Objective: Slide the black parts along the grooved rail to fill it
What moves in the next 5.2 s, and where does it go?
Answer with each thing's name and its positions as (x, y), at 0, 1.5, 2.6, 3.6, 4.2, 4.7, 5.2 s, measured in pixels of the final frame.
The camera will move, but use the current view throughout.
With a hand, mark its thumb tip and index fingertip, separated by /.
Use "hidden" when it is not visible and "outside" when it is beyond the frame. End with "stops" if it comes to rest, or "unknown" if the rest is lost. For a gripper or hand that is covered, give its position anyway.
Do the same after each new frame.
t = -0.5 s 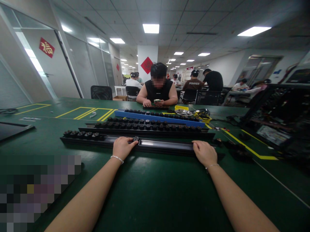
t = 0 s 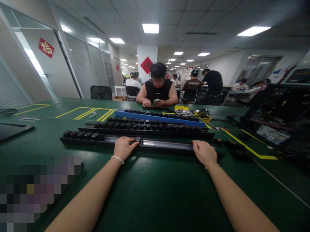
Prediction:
small round black part: (138, 140) (143, 141) (146, 141) (148, 142) (150, 141) (151, 141) (153, 142)
left hand: (138, 142)/(135, 140) (140, 144)/(139, 142) (143, 148)/(143, 143) (142, 148)/(145, 144) (143, 151)/(146, 145) stops
right hand: (195, 143)/(192, 143) (195, 144)/(192, 143) (195, 144)/(192, 143) (192, 144)/(189, 142) (161, 153)/(157, 145) stops

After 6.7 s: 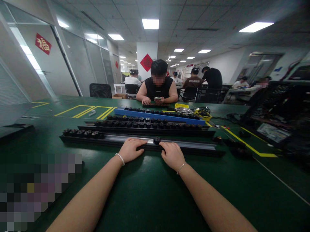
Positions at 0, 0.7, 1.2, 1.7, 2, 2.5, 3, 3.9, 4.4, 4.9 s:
small round black part: (157, 140) (161, 141) (162, 141) (163, 140) (164, 141) (166, 141) (169, 141) (172, 142) (177, 142) (181, 142)
right hand: (164, 150)/(159, 145) (166, 149)/(162, 145) (167, 149)/(165, 146) (162, 144)/(165, 143) (163, 143)/(164, 139) (166, 142)/(167, 139) (168, 143)/(170, 140) (171, 142)/(172, 141) (175, 142)/(176, 141) (179, 142)/(180, 142)

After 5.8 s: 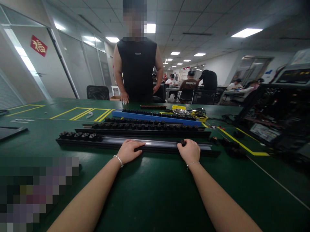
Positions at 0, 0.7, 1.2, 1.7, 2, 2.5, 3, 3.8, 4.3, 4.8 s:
small round black part: (184, 143) (186, 143) (186, 144) (186, 144) (188, 143) (190, 144) (193, 143) (196, 144) (198, 144) (199, 144)
right hand: (181, 144)/(183, 143) (184, 143)/(185, 143) (184, 144)/(185, 143) (184, 144)/(185, 143) (185, 144)/(187, 143) (188, 144)/(189, 143) (190, 144)/(192, 143) (193, 144)/(195, 143) (195, 144)/(198, 143) (196, 144)/(199, 143)

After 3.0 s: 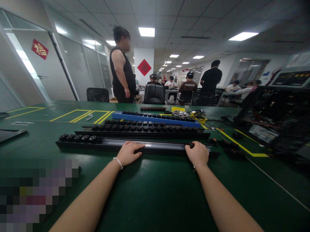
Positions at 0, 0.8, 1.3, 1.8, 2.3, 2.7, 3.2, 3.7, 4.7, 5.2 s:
small round black part: (192, 145) (195, 146) (197, 146) (198, 145) (201, 146) (203, 146) (204, 146) (204, 146) (207, 147) (210, 147)
right hand: (189, 146)/(191, 144) (192, 146)/(194, 145) (194, 146)/(197, 145) (195, 146)/(198, 145) (198, 146)/(200, 145) (200, 146)/(202, 145) (200, 146)/(202, 145) (199, 146)/(202, 145) (202, 146)/(206, 145) (205, 145)/(208, 145)

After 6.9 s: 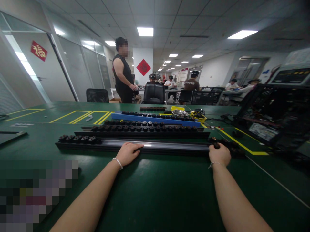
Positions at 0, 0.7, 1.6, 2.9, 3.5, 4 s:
small round black part: (217, 146) (220, 146) (226, 147) hidden hidden hidden
small round black part: (92, 140) (92, 140) (92, 140) (95, 139) (98, 140) (100, 140)
left hand: (139, 151)/(144, 146) (140, 151)/(144, 146) (124, 139)/(126, 135) (100, 139)/(93, 137) (102, 139)/(96, 137) (104, 139)/(98, 136)
right hand: (212, 146)/(217, 144) (216, 146)/(220, 144) (221, 146)/(226, 146) (195, 145)/(192, 142) stops

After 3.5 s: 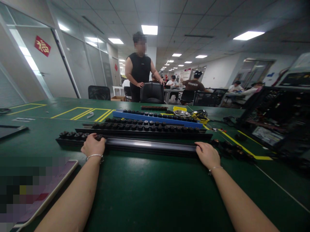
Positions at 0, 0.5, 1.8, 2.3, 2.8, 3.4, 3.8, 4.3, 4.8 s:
small round black part: (98, 137) (101, 138) (108, 138) (109, 138) (111, 138) (114, 138) (116, 139) (120, 139) (122, 139)
left hand: (103, 137)/(97, 134) (105, 137)/(99, 134) (111, 138)/(107, 136) (113, 138)/(108, 136) (114, 139)/(110, 136) (117, 139)/(113, 136) (120, 140)/(115, 136) (123, 140)/(118, 136) (125, 140)/(119, 137)

